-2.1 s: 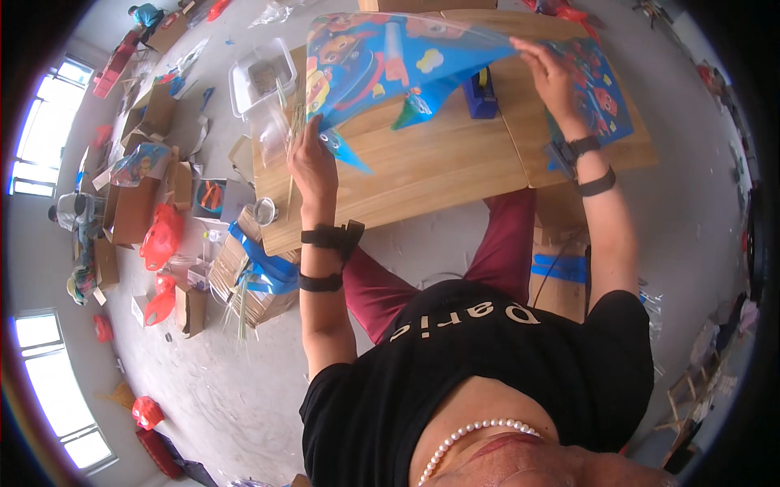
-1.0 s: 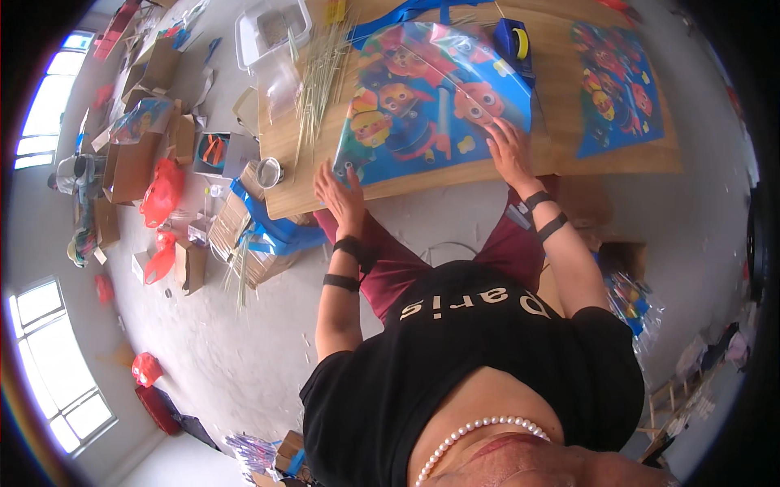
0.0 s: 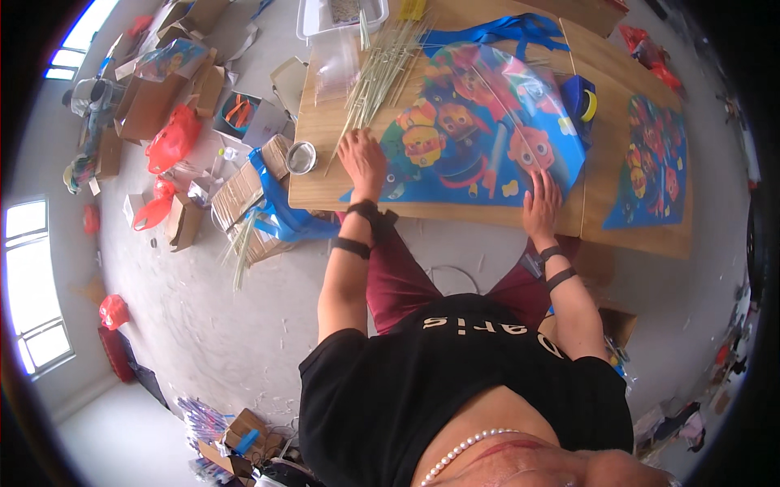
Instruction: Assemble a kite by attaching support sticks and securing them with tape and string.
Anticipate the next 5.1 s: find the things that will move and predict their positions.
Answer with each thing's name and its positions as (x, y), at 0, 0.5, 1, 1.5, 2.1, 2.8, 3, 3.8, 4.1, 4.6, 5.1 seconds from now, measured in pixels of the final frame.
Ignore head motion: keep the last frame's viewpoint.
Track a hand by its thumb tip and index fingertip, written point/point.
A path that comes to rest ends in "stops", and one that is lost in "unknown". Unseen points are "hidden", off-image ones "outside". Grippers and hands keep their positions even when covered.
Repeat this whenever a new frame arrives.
thin bamboo stick: hidden (365, 93) (353, 140) (462, 212) (443, 221) (453, 199) (453, 198) (448, 193) (445, 193) stops
left hand: (380, 141)/(371, 129) (357, 119)/(353, 121) (340, 185)/(338, 189) (398, 245)/(395, 242) (428, 223)/(433, 216) (424, 198)/(426, 195) (424, 197)/(426, 194) (422, 193)/(422, 188) (413, 193)/(415, 188) (420, 193)/(419, 187) (363, 204)/(352, 186)
right hand: (530, 193)/(536, 171) (529, 193)/(535, 171) (529, 192)/(536, 171) (525, 184)/(522, 175) (513, 203)/(506, 200) (511, 210)/(513, 196) (509, 211)/(511, 197) stops

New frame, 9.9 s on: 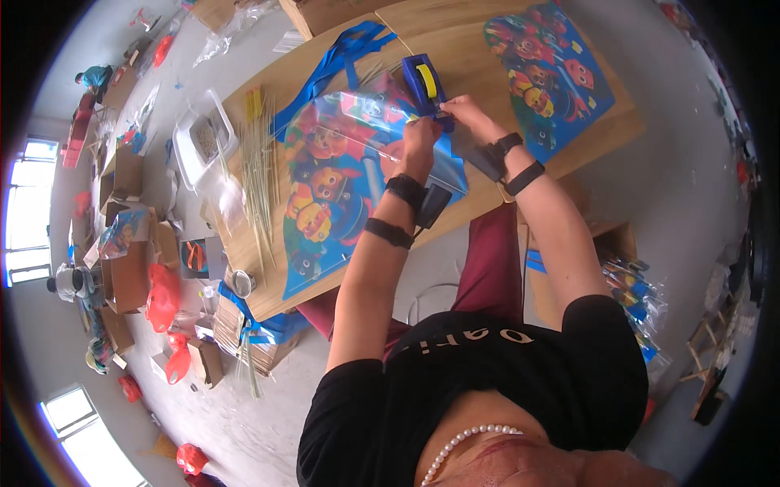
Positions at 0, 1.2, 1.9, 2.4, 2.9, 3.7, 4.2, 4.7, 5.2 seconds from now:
long strip of clear tape: (439, 114) (465, 206) (466, 202) (382, 252) (363, 273) (349, 258) stops
left hand: (427, 118)/(434, 118) (434, 119)/(436, 122) (424, 114)/(421, 116) (294, 241)/(293, 240) (289, 297)/(286, 293) (280, 294)/(281, 291) (286, 290)/(282, 290) stops
right hand: (438, 105)/(439, 110) (487, 288)/(482, 289) (496, 283)/(492, 284) (467, 267)/(468, 260) (443, 249)/(443, 245) (417, 211)/(419, 209) (414, 210)/(414, 199) stops

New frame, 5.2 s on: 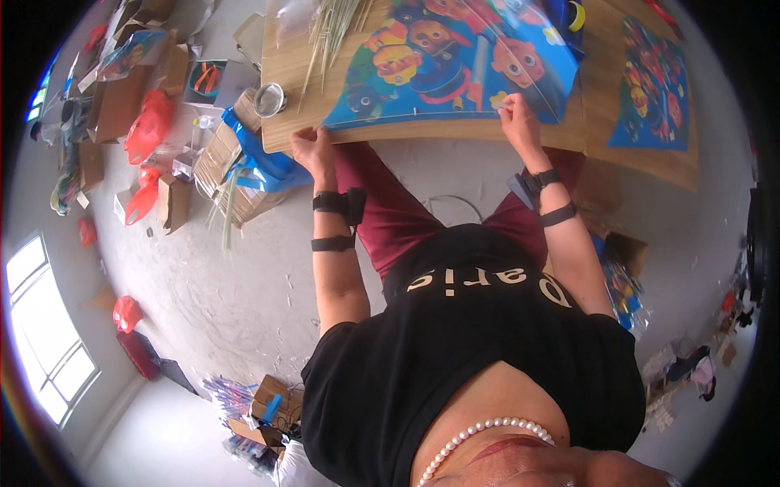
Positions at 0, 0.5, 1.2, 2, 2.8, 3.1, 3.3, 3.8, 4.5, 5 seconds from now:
long strip of clear tape: (412, 116) (417, 115) (419, 116) (422, 118) (421, 117) (424, 119) (426, 120) (432, 121) (427, 116) (459, 117)
left hand: (322, 127)/(309, 130) (321, 128)/(308, 130) (322, 125)/(308, 129) (322, 124)/(310, 126) (359, 142)/(339, 116) (360, 144)/(340, 117) (359, 143)/(340, 116) (359, 144)/(338, 116) (398, 144)/(409, 120) (349, 146)/(358, 126)
right hand: (500, 109)/(507, 101) (498, 109)/(506, 103) (497, 108)/(504, 104) (497, 108)/(503, 103) (496, 108)/(502, 104) (496, 108)/(502, 104) (496, 108)/(503, 103) (506, 105)/(512, 100) (429, 136)/(419, 115) (496, 132)/(483, 116)

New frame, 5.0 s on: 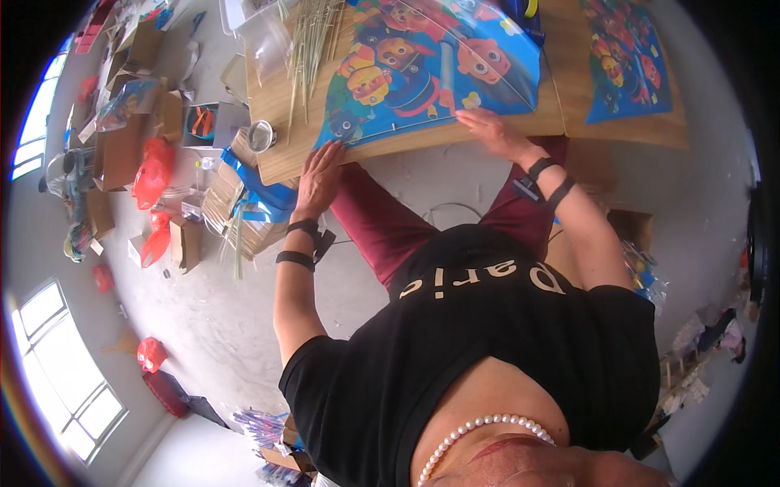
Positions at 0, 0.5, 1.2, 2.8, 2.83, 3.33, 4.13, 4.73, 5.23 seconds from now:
short piece of clear tape: hidden hidden (538, 33) (595, 69) (591, 64) (445, 97) (399, 122) (399, 125) (393, 125)
left hand: (339, 168)/(345, 148) (320, 174)/(321, 154) (343, 163)/(318, 146) (363, 147)/(338, 127) (361, 148)/(335, 128) (369, 158)/(353, 136) (398, 161)/(392, 135) (405, 159)/(403, 133) (408, 160)/(403, 134)
right hand: (475, 132)/(460, 119) (520, 129)/(512, 113) (528, 28)/(528, 29) (571, 64)/(570, 65) (572, 64)/(570, 64) (446, 94)/(436, 103) (415, 116)/(407, 129) (411, 117)/(405, 127) (398, 122)/(407, 110)

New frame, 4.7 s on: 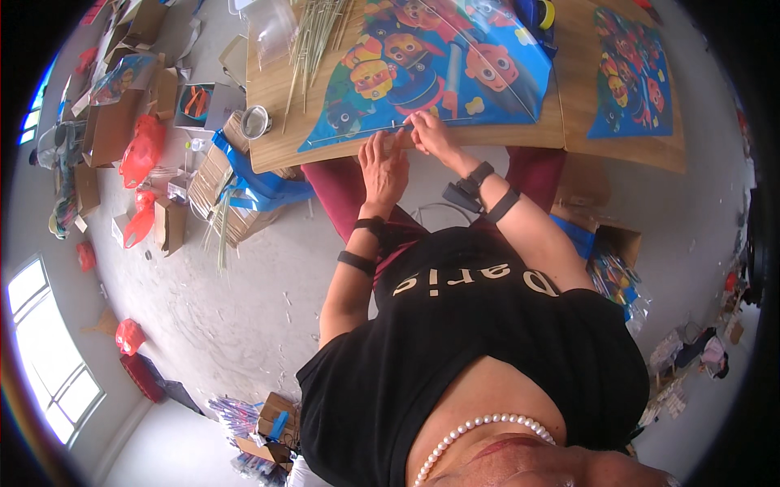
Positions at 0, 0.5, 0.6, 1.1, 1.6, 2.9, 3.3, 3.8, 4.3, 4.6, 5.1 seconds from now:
short piece of clear tape: hidden hidden hidden hidden (541, 46) (578, 83) (471, 64) (389, 122) stops
left hand: (402, 157)/(402, 131) (405, 158)/(403, 132) (407, 159)/(404, 131) (412, 156)/(409, 127) (406, 163)/(399, 131) (421, 151)/(420, 120) (406, 164)/(407, 131) (381, 162)/(372, 136) (383, 161)/(373, 135) (383, 161)/(374, 135) (384, 161)/(382, 134)
right hand: (412, 115)/(405, 124) (399, 119)/(409, 108) (399, 120)/(410, 108) (431, 101)/(429, 95) (547, 45)/(549, 47) (577, 81)/(576, 79) (482, 66)/(470, 66) (400, 115)/(388, 126) stops

